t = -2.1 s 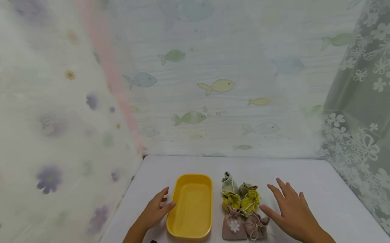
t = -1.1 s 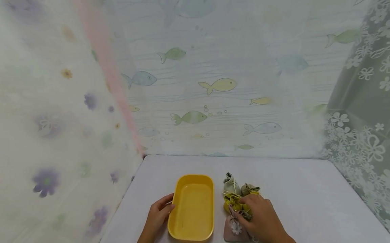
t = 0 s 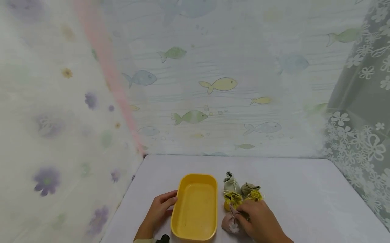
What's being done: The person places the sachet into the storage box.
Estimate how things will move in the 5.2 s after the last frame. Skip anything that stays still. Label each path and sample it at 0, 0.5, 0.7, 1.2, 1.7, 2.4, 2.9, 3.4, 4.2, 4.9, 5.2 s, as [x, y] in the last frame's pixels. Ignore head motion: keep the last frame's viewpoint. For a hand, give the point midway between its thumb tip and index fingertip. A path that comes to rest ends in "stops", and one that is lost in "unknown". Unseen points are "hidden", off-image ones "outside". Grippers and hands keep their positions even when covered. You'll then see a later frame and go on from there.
pink sachet with white flower: [232, 224] [228, 214] [225, 207] [210, 196] [201, 193] [196, 186] stops
right hand: [232, 215] [229, 204] [224, 197] [210, 187] [198, 183] [193, 176] [189, 177] [189, 178] [200, 179] [218, 191] [229, 200]

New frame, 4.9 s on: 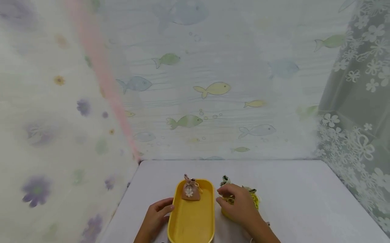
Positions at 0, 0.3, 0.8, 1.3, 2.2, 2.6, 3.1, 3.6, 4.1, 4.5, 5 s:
pink sachet with white drawstring: hidden hidden [251, 233] [251, 233] [252, 231] [252, 233] [247, 230] [239, 225] [232, 219] [225, 216] [221, 211]
right hand: [214, 195] [226, 204] [243, 214] [250, 221] [254, 223] [253, 222] [247, 219] [239, 215] [232, 210] [224, 203] [219, 197]

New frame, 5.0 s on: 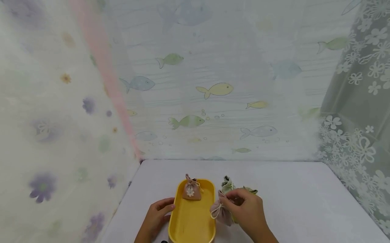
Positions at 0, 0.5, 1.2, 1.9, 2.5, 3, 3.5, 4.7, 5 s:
pink sachet with white drawstring: [222, 211] [214, 207] [206, 196] [207, 193] [205, 195] [206, 195] stops
right hand: [220, 197] [213, 193] [204, 184] [204, 183] [202, 185] [202, 185] [207, 184] [225, 200] [225, 202]

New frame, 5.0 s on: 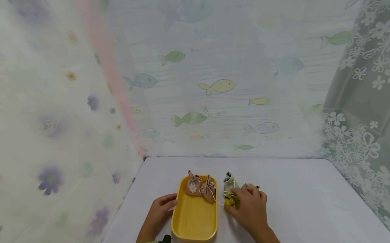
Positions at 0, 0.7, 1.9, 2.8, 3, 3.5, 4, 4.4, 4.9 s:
yellow sachet: [231, 200] [231, 204] [229, 202] [222, 196] [219, 196] [210, 196] [202, 195] [199, 195] [195, 199]
right hand: [227, 198] [228, 196] [227, 191] [218, 185] [216, 185] [207, 185] [200, 186] [196, 187] [191, 190]

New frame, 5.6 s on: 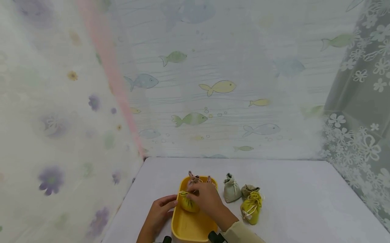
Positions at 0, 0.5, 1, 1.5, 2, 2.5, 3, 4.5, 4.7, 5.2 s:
yellow sachet with white flower: [251, 208] [251, 208] [251, 208] [251, 208] [251, 208] [251, 208] [256, 207] [244, 202] [241, 201] [230, 205]
right hand: [184, 193] [186, 193] [196, 194] [222, 196] [239, 194] [248, 196] [246, 200] [236, 191] [233, 188] [222, 184]

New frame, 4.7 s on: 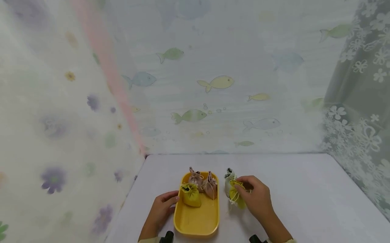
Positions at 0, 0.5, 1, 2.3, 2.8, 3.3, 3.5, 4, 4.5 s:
yellow sachet with white flower: [236, 194] [225, 193] [216, 196] [203, 200] [203, 201] [206, 206] stops
right hand: [234, 183] [222, 179] [213, 180] [198, 186] [198, 188] [201, 193] [202, 194] [206, 191] [220, 180]

